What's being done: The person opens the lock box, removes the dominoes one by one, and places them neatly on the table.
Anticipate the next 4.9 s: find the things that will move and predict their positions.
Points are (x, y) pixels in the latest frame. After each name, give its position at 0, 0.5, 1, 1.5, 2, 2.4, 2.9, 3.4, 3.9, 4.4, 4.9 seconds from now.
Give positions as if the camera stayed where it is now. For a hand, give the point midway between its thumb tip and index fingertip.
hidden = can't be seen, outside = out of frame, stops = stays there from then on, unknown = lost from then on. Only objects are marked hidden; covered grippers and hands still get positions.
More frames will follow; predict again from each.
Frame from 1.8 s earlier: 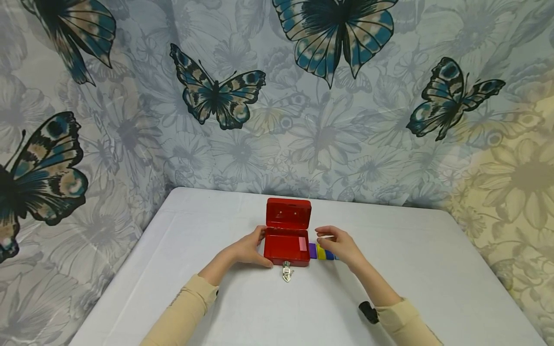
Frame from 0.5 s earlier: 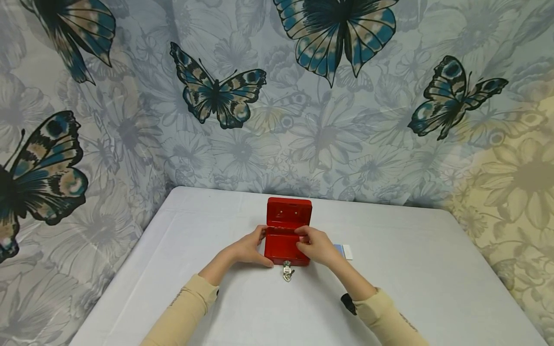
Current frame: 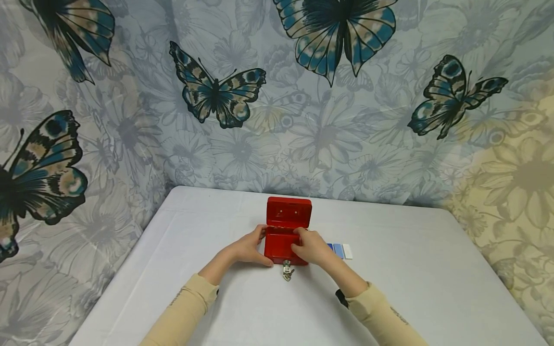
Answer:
pink domino: (301, 241) (298, 241) (295, 242) (292, 243) (288, 244) (284, 245) (278, 246) (274, 247) stops
right hand: (300, 241) (297, 243) (296, 242) (299, 243) (297, 245) (294, 247) (287, 247) (282, 249) (279, 250) stops

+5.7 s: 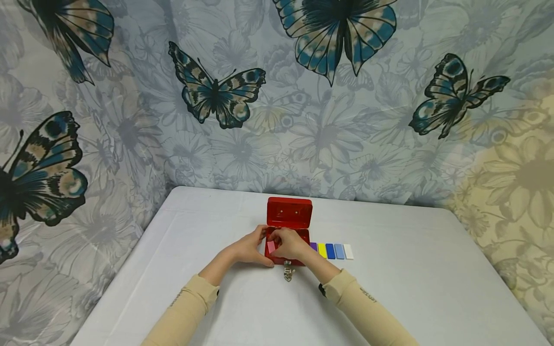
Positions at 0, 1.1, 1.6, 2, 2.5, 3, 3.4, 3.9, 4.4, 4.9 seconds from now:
pink domino: (272, 247) (276, 246) (281, 243) (287, 241) (298, 240) (309, 242) (320, 245) (332, 246) (346, 248) (354, 248)
right hand: (278, 249) (282, 247) (288, 243) (294, 242) (306, 240) (318, 242) (328, 244) (340, 246) (353, 247) (361, 248)

